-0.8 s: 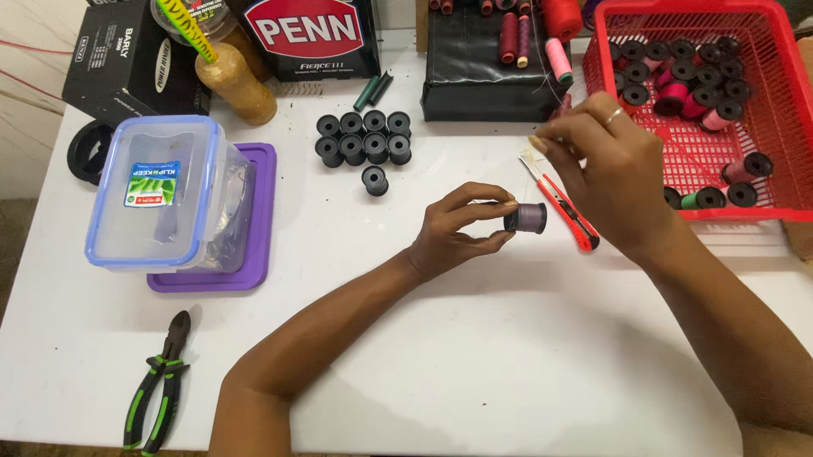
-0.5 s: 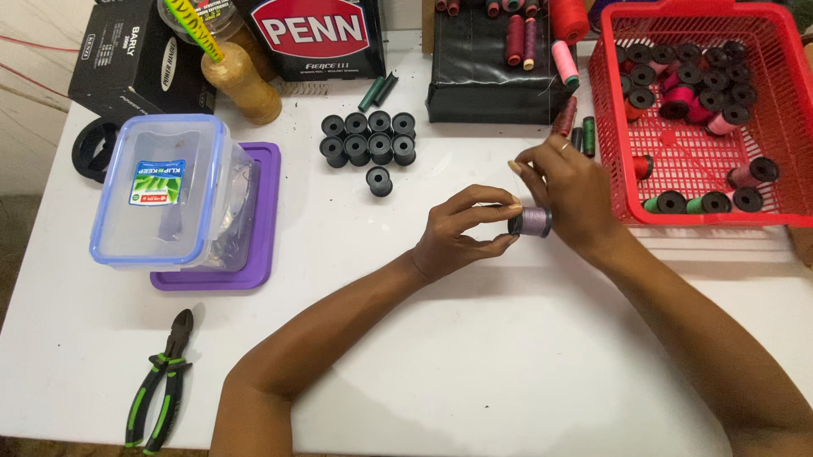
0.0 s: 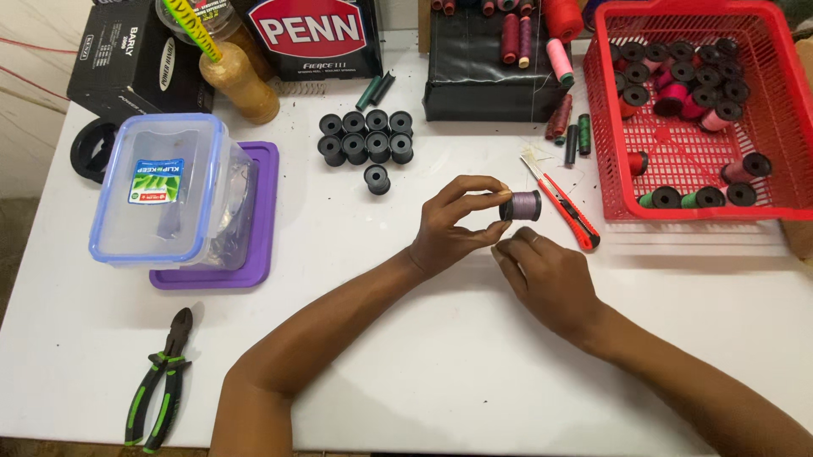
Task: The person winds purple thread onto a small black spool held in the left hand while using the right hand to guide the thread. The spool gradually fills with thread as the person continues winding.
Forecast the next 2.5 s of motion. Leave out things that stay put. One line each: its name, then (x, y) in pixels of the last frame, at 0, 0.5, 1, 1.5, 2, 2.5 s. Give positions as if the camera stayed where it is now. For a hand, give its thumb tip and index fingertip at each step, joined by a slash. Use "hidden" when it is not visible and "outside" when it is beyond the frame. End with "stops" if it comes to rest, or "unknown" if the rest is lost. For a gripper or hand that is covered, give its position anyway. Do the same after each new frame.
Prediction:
right hand: (503, 254)/(504, 251) (539, 242)/(551, 246) (538, 94)/(547, 106) (508, 203)/(505, 200) (528, 275)/(528, 270) (548, 145)/(561, 149)

